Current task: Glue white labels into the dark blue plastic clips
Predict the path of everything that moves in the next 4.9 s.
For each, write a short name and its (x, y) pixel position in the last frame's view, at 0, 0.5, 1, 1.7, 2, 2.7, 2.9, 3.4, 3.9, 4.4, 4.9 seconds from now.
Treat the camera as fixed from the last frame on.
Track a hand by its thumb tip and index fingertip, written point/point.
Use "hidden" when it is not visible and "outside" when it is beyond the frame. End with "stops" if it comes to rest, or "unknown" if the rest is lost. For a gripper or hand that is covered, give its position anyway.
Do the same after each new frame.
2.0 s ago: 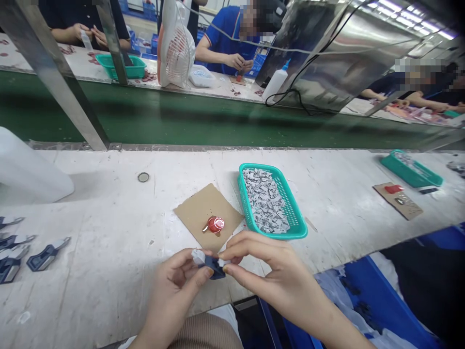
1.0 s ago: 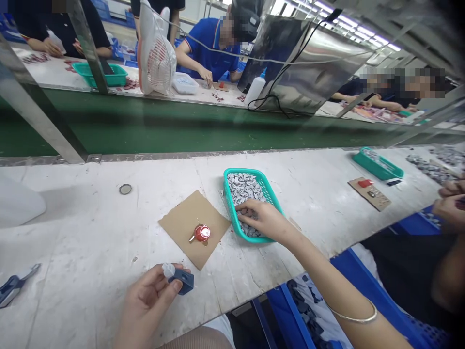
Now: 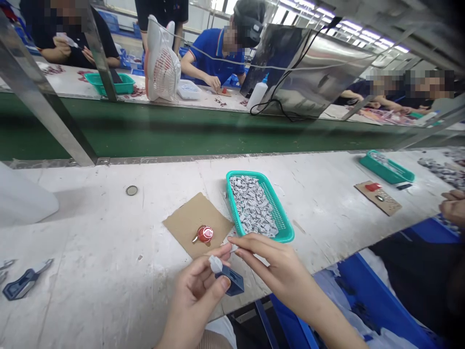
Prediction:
dark blue plastic clip: (229, 277) (220, 273) (214, 270) (200, 266) (200, 264) (211, 266) (211, 267) (216, 288) (199, 294) (156, 274) hidden
small white label: (233, 247) (216, 248) (209, 248) (205, 230) (206, 229) (202, 266) (200, 270) hidden hidden hidden hidden
left hand: (230, 271)/(228, 253) (216, 270)/(214, 251) (205, 265)/(206, 251) (185, 262)/(188, 257) (186, 263)/(188, 257) (199, 271)/(196, 264) (199, 275)/(196, 269) (203, 295)/(200, 285) (200, 291)/(196, 283) (165, 267)/(161, 256) unknown
right hand: (238, 250)/(222, 244) (219, 248)/(213, 241) (213, 247)/(206, 242) (211, 231)/(204, 233) (215, 230)/(207, 230) (206, 267)/(199, 265) (204, 271)/(195, 270) (202, 300)/(208, 289) (194, 303)/(202, 286) (248, 214)/(238, 215) (247, 216)/(240, 220)

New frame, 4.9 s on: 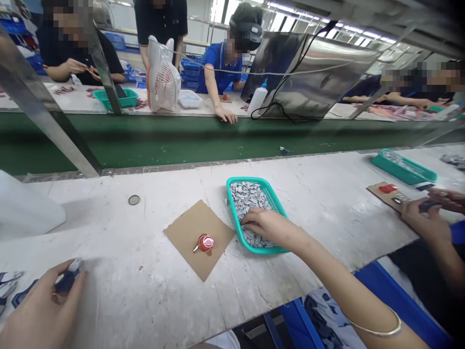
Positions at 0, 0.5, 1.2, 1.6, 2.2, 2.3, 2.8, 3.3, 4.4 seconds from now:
dark blue plastic clip: (284, 150) (284, 150) (278, 148) (275, 146) (228, 194) (200, 231) (161, 295) (175, 286) (180, 284)
small white label: hidden hidden hidden hidden hidden (292, 228) (208, 238) (203, 237) (197, 273)
right hand: (247, 223)/(240, 228) (252, 228)/(250, 235) (315, 220)/(311, 217) (317, 219)/(310, 216) (315, 227)/(315, 223) (292, 233)/(292, 228) (213, 239)/(207, 239) (207, 235)/(201, 241) (198, 271)/(195, 268)

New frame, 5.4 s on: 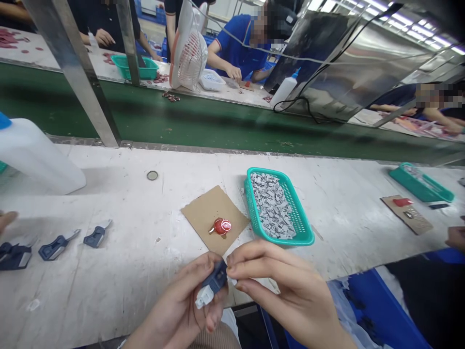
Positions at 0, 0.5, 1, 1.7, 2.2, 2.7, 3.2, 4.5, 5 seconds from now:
dark blue plastic clip: (214, 281) (213, 292) (214, 293) (214, 293) (208, 293) (209, 281) (202, 279) (120, 239) (120, 239)
small white label: hidden hidden hidden hidden hidden hidden hidden (278, 209) (257, 274)
left hand: (215, 258)/(225, 271) (217, 262)/(222, 277) (218, 264)/(218, 278) (227, 269)/(228, 280) (221, 268)/(223, 270) (219, 285)/(220, 272) (218, 281)/(211, 270) (120, 237)/(115, 227) (251, 284)/(258, 266)
right hand: (238, 275)/(227, 275) (232, 283)/(218, 286) (228, 288)/(218, 293) (217, 305)/(204, 272) (205, 310)/(202, 292) (221, 292)/(203, 262) (223, 284)/(200, 265) (279, 209)/(271, 207) (258, 275)/(262, 277)

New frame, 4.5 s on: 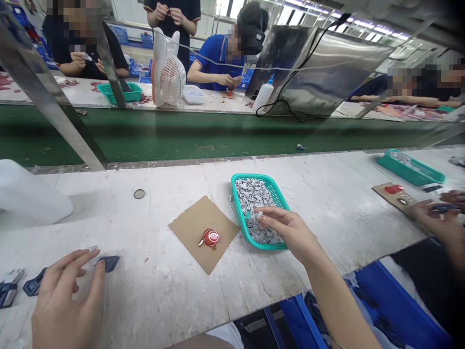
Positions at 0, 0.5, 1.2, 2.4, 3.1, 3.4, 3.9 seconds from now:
small white label: (259, 214) (230, 286) (224, 306) (224, 253) (210, 234) (211, 234) (214, 234)
left hand: (102, 262)/(98, 252) (226, 297)/(230, 277) (220, 306)/(222, 303) (183, 282)/(190, 285) (175, 280)/(184, 282) stops
right hand: (259, 214)/(254, 212) (233, 287)/(234, 289) (236, 311)/(229, 306) (221, 255)/(222, 253) (212, 234)/(211, 238) (212, 234)/(211, 238) (217, 234)/(216, 236)

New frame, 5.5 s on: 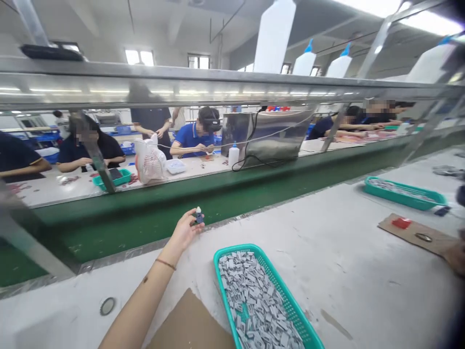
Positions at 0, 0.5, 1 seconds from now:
left hand: (202, 211)/(201, 210) outside unknown

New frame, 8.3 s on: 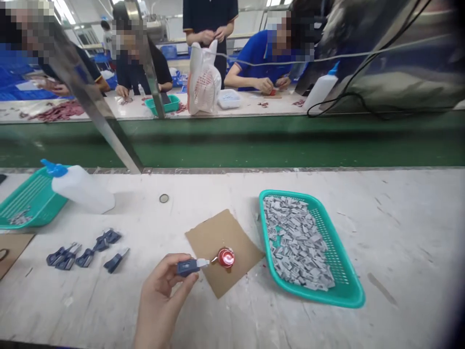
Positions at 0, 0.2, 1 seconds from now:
dark blue plastic clip: (190, 267) (180, 277) (207, 314)
small white label: hidden (264, 299) (243, 268)
left hand: (196, 268)/(189, 258) (184, 278)/(182, 268) (207, 305)/(200, 314)

